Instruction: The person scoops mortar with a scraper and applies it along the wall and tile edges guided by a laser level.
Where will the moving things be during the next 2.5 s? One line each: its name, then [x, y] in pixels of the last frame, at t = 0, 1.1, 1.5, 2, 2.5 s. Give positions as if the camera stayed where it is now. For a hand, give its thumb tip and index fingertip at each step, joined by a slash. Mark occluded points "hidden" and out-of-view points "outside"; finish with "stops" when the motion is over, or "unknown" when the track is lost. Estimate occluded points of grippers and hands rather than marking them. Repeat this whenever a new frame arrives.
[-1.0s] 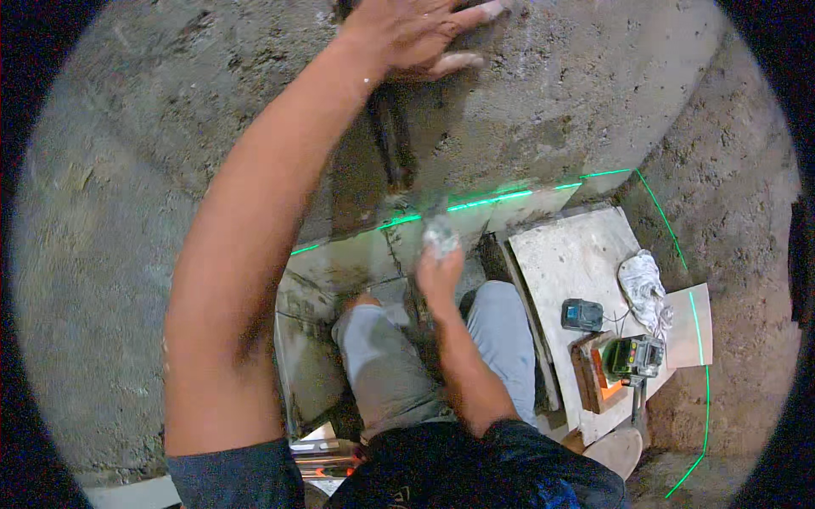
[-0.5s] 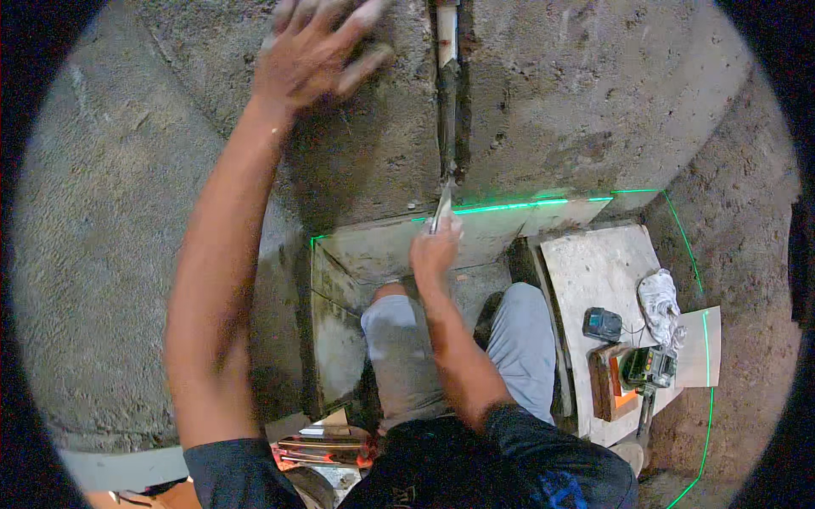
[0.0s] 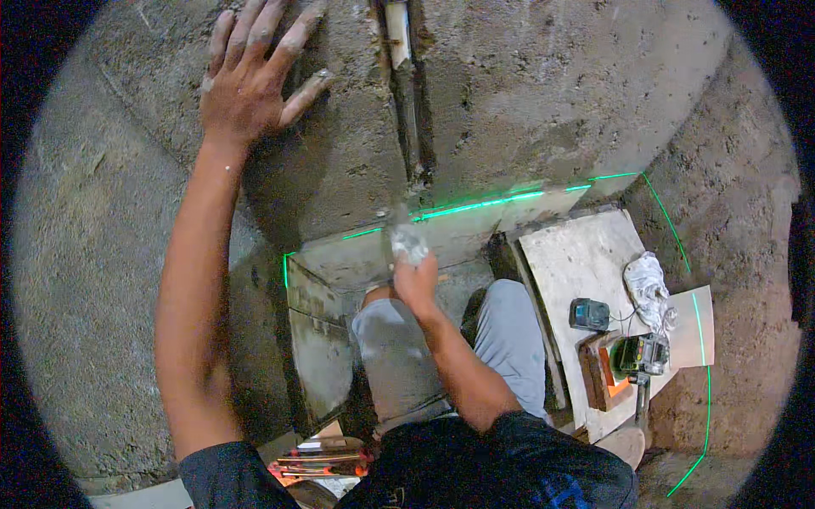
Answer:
small flat scraper brush: [405, 237] [411, 222] [538, 214] [520, 210] [540, 221]
left hand: [306, 99]/[290, 12] [319, 66]/[312, 10] [309, 65]/[305, 9] stops
right hand: [401, 246]/[408, 228] [408, 234]/[418, 219] [527, 223]/[537, 208] [516, 220]/[528, 199] [539, 230]/[551, 210]

